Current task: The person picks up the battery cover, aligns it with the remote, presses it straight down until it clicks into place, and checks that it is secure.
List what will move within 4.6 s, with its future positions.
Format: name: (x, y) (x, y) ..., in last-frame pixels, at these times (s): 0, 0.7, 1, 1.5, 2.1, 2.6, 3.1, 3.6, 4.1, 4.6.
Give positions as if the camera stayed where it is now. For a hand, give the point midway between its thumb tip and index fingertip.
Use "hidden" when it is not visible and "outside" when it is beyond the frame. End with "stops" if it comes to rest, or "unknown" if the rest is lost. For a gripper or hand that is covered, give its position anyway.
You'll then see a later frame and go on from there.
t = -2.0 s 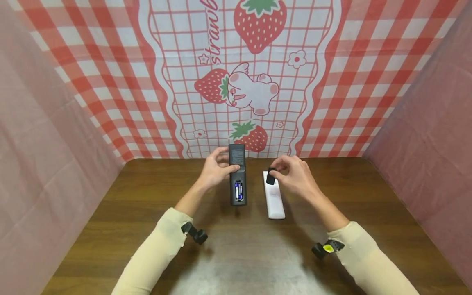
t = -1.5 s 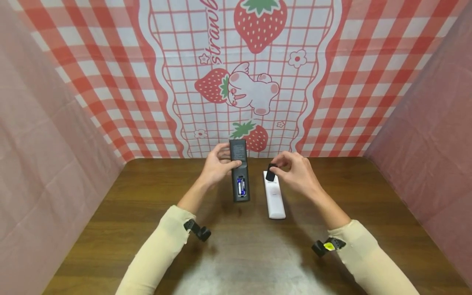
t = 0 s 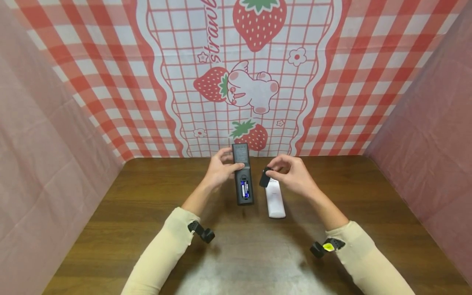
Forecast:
black battery cover: (265, 178) (263, 181) (260, 183) (257, 185) (256, 185) (253, 188) (252, 191) stops
right hand: (271, 170) (268, 173) (266, 174) (263, 176) (262, 175) (260, 179) (258, 182) (256, 183) stops

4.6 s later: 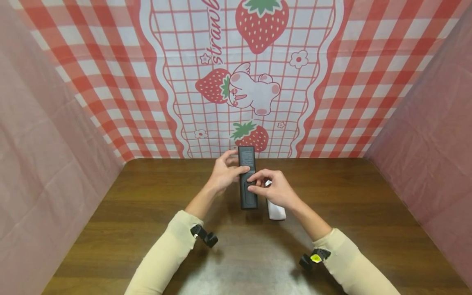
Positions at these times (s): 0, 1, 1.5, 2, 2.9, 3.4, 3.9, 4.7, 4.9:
right hand: (253, 185) (258, 169) (257, 169) (256, 169) stops

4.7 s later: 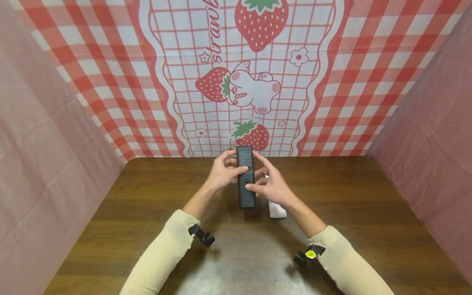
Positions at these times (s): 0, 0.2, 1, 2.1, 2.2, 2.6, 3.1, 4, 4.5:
black remote control: (246, 177) (245, 177) (243, 177) (244, 181) (243, 181) (243, 183) (243, 186) (244, 193) (244, 195)
black battery cover: (247, 192) (246, 191) (245, 192) (244, 194) (244, 194) (244, 196) (243, 198) (245, 204) (245, 205)
left hand: (247, 159) (246, 158) (244, 161) (243, 166) (243, 166) (243, 168) (243, 172) (244, 180) (244, 181)
right hand: (254, 168) (253, 168) (251, 169) (251, 173) (250, 173) (250, 175) (251, 179) (252, 186) (252, 187)

